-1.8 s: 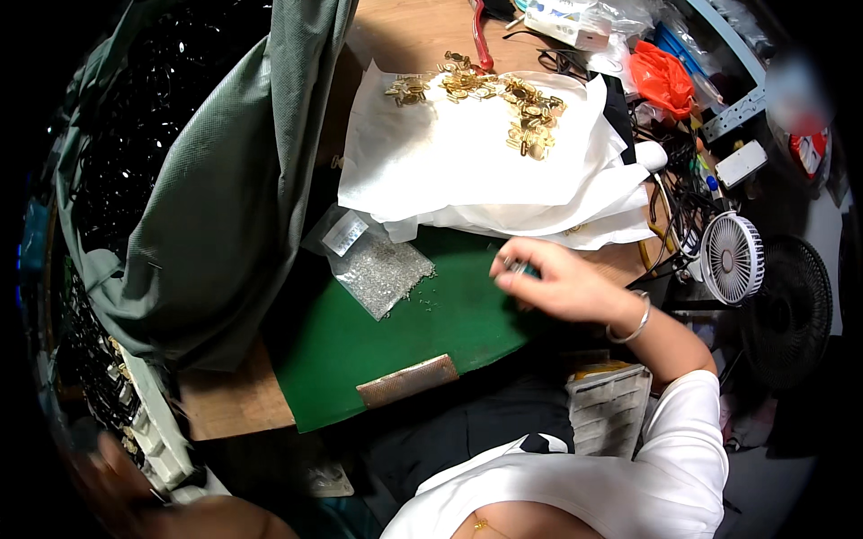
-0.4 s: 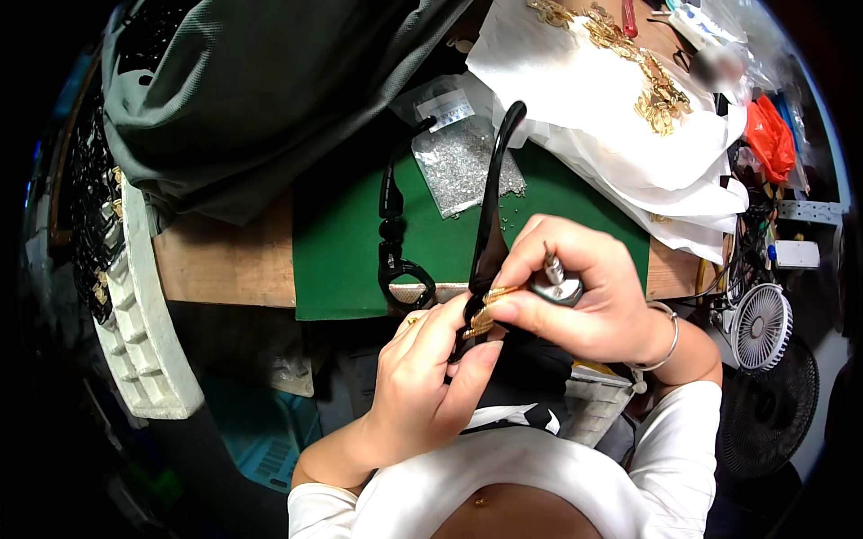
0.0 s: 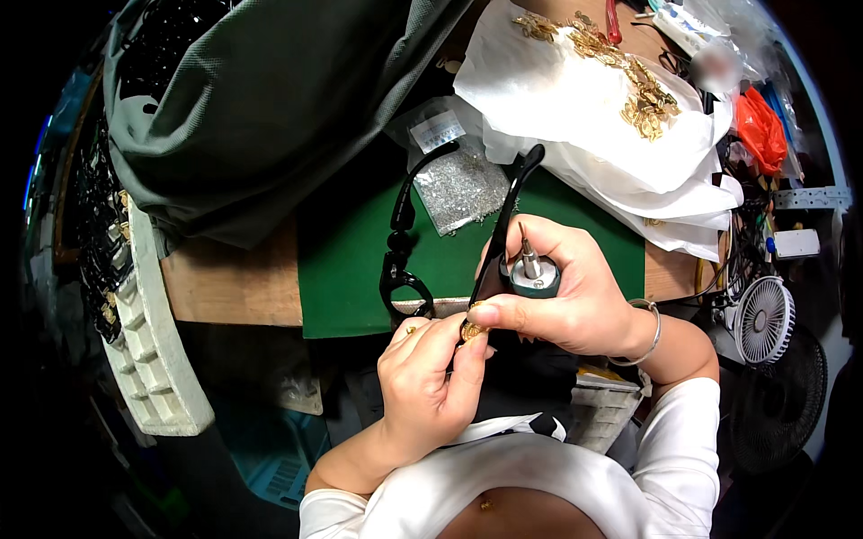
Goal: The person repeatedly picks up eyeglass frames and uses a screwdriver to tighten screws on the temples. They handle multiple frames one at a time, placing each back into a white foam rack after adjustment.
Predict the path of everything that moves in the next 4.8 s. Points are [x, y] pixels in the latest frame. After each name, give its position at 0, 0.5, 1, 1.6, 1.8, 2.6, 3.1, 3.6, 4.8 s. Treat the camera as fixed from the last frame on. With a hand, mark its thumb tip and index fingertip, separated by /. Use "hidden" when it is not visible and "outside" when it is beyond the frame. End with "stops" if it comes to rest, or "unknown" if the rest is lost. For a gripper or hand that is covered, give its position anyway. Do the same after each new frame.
electric screwdriver: [534, 275] [514, 273] [532, 261] [525, 259] [538, 253] [528, 311] [520, 347] [527, 351] [541, 260]
black eyeglass frame: [438, 299] [434, 323] [419, 342] [488, 376] [489, 374] [480, 390] [485, 399] [492, 399] [495, 378]
gold temple ornament: [472, 327] [350, 314] [382, 327] [416, 340] [420, 347] [415, 343] [423, 351] [430, 350] [428, 309]
left hand: [477, 335]/[481, 314] [340, 338]/[376, 326] [297, 331]/[331, 338] [406, 315]/[425, 344] [406, 315]/[432, 343] [414, 300]/[459, 282] [419, 303]/[464, 291] [429, 301]/[474, 292] [414, 295]/[458, 276]
right hand: [482, 318]/[494, 274] [509, 296]/[510, 238] [539, 277]/[530, 247] [533, 269]/[522, 243] [531, 271]/[518, 242] [514, 316]/[482, 289] [487, 327]/[463, 331] [485, 321]/[475, 330] [536, 278]/[518, 245]

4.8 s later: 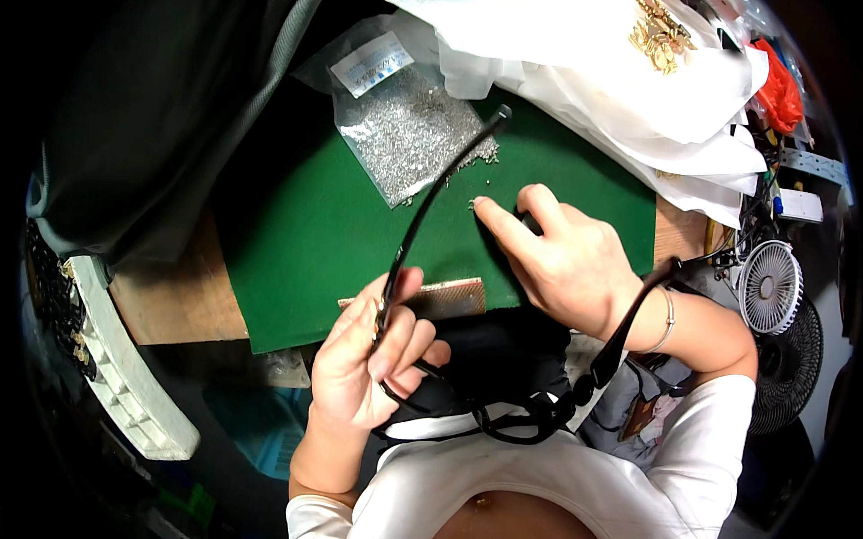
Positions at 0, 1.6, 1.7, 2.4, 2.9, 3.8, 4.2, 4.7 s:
electric screwdriver: [529, 226] [506, 371] [507, 370] [571, 240] [660, 31] [670, 43] [576, 371] [552, 386]
black eyeglass frame: [475, 407] [486, 410] [488, 409] [342, 321] [344, 363] [374, 334] [398, 339] [374, 352]
gold temple ornament: [378, 321] [405, 318] [406, 317] hidden hidden hidden hidden hidden
gold temple ornament: hidden hidden hidden hidden hidden hidden [469, 411] [454, 387]
left hand: [356, 304]/[414, 268] [387, 299]/[438, 266] [386, 300]/[438, 269] [233, 285]/[236, 246] [363, 462]/[295, 406] [429, 389]/[427, 342] [465, 384]/[465, 342] [468, 377]/[463, 349]
right hand: [523, 249]/[496, 208] [451, 329]/[435, 319] [455, 332]/[436, 320] [561, 252]/[552, 233] [640, 38]/[650, 37] [638, 55]/[653, 46] [506, 391]/[521, 366] [480, 390]/[491, 374]

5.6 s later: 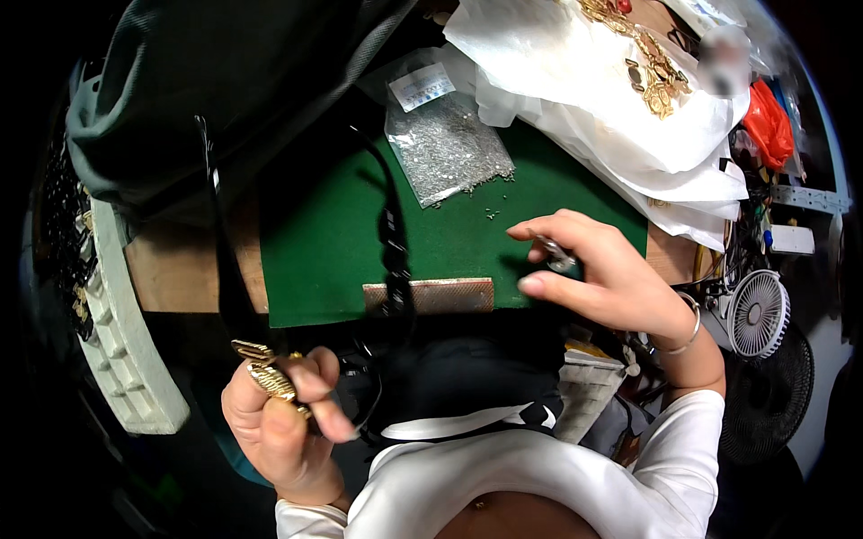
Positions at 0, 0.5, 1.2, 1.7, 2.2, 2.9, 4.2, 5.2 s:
electric screwdriver: [561, 260] [546, 239] [546, 244] [499, 358] [509, 368] [527, 348] [530, 241] [513, 363]
black eyeglass frame: [371, 357] [400, 346] [484, 418] [478, 430] [482, 428] [485, 429] [470, 400] [489, 415]
gold temple ornament: [270, 376] [308, 371] [391, 365] [396, 366] [399, 367] hidden [391, 322] [418, 323]
left hand: [312, 393]/[332, 369] [307, 375]/[294, 295] [375, 319]/[409, 335] [386, 310]/[439, 287] [392, 309]/[446, 287] [403, 300]/[454, 289] [379, 299]/[430, 270] [401, 308]/[454, 280]
right hand: [523, 293]/[517, 233] [542, 261]/[538, 223] [534, 261]/[517, 227] [480, 356]/[443, 349] [474, 343]/[447, 341] [491, 337]/[469, 322] [529, 256]/[518, 226] [477, 341]/[452, 343]

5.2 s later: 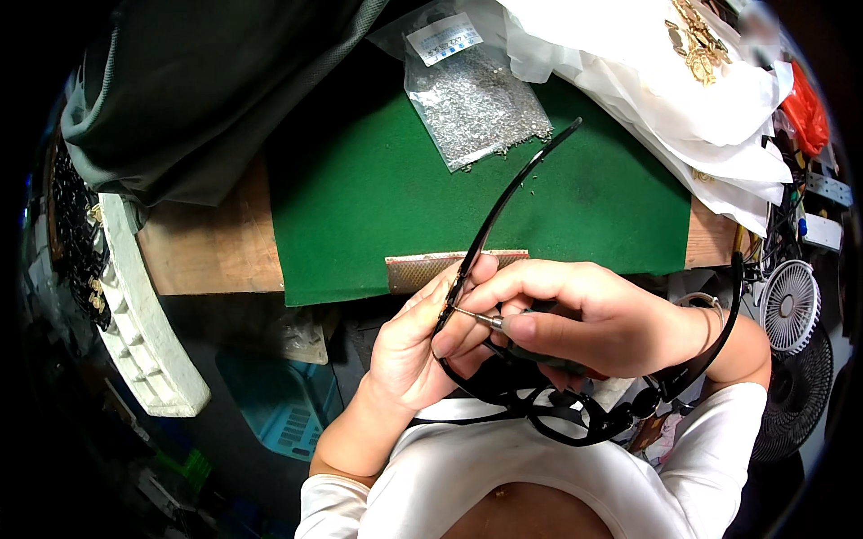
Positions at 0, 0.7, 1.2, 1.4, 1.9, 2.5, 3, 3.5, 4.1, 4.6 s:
electric screwdriver: [553, 353] [545, 337] [560, 224] [539, 226] [548, 214] [562, 215] [662, 125] [724, 61] [600, 284] [586, 244]
black eyeglass frame: [519, 402] [525, 383] [262, 305] [265, 269] [249, 269] stops
black eyeglass frame: hidden hidden hidden hidden hidden hidden hidden [300, 278] [429, 299] [443, 291]
gold temple ornament: hidden hidden [293, 217] [288, 177] [274, 178] [250, 180] stops
gold temple ornament: hidden hidden hidden hidden hidden hidden hidden [693, 50] [492, 322] [498, 322]
left hand: [427, 285]/[487, 253] [453, 270]/[488, 245] [187, 307]/[188, 282] [192, 276]/[173, 269] outside unknown
right hand: [514, 327]/[485, 326] [513, 306]/[491, 295] [527, 241]/[523, 209] [516, 242]/[513, 213] [525, 224]/[518, 193] [546, 224]/[539, 191] [674, 38]/[680, 41] [694, 64]/[687, 60] [517, 315]/[527, 292] [500, 319]/[509, 251]

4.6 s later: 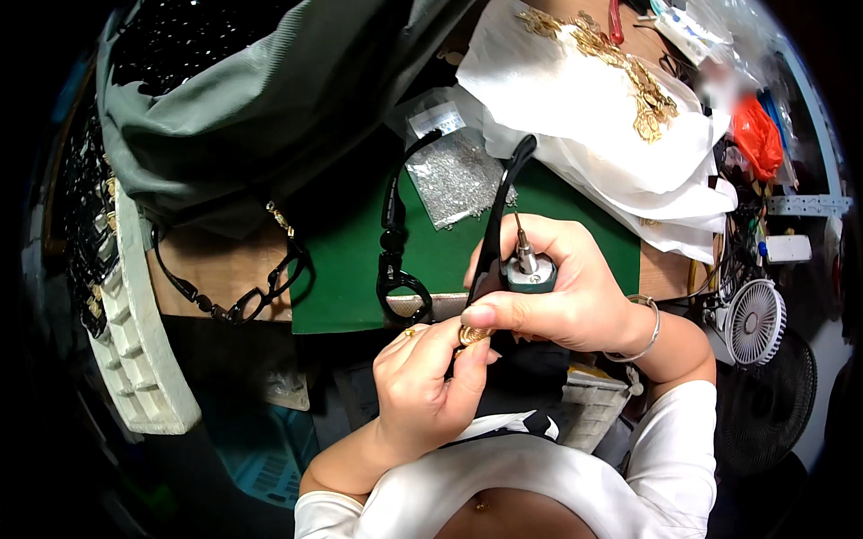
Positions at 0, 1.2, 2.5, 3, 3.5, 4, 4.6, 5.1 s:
electric screwdriver: [530, 271] [528, 253] [515, 354] [523, 357] [532, 267] [533, 262] [518, 348] [523, 361]
black eyeglass frame: [434, 310] [482, 381] [484, 403] [494, 410] [506, 393] [494, 372] [496, 389] [503, 392]
gold temple ornament: [473, 331] [394, 356] hidden hidden [418, 331] [426, 328] [432, 318] [440, 328]
left hand: [478, 340]/[479, 321] [369, 324]/[399, 354] [411, 310]/[460, 295] [424, 307]/[467, 300] [405, 322]/[449, 298] [407, 309]/[452, 289] [407, 309]/[457, 282] [424, 308]/[470, 288]
right hand: [475, 322]/[479, 279] [523, 267]/[509, 237] [479, 324]/[455, 335] [485, 328]/[467, 338] [526, 282]/[522, 245] [525, 280]/[512, 250] [495, 332]/[465, 332] [487, 326]/[464, 329]

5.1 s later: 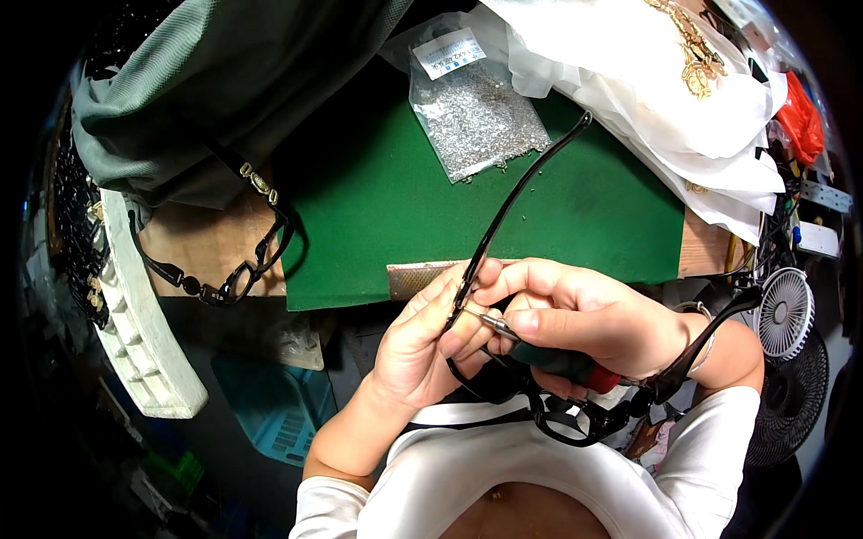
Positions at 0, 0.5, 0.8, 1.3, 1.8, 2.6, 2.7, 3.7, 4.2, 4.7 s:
electric screwdriver: [556, 358] [563, 324] [600, 233] [708, 74] [759, 191] [608, 266] [611, 272] [568, 236] [551, 360] [549, 370]
black eyeglass frame: [529, 392] [529, 381] [448, 264] [430, 311] [453, 296] [473, 298] [476, 301] [508, 428] [513, 430] [520, 425]
gold temple ornament: [454, 310] [440, 288] hidden hidden hidden hidden hidden hidden hidden hidden
gold temple ornament: hidden hidden hidden hidden [692, 182] [520, 336] [519, 339] [386, 402] [408, 381] [426, 364]
left hand: [435, 286]/[493, 259] [413, 261]/[460, 243] [353, 226]/[344, 187] [406, 364]/[365, 322] [501, 350]/[488, 283] [516, 338]/[524, 315] [516, 338]/[523, 317] [361, 349]/[399, 371] [407, 298]/[463, 274] [423, 299]/[478, 278]
right hand: [515, 314]/[484, 311] [535, 281]/[509, 282] [586, 240]/[584, 211] [689, 80]/[694, 79] [694, 182]/[694, 169] [536, 331]/[548, 286] [535, 336]/[547, 290] [560, 255]/[541, 219] [522, 351]/[478, 337] [515, 340]/[473, 332]

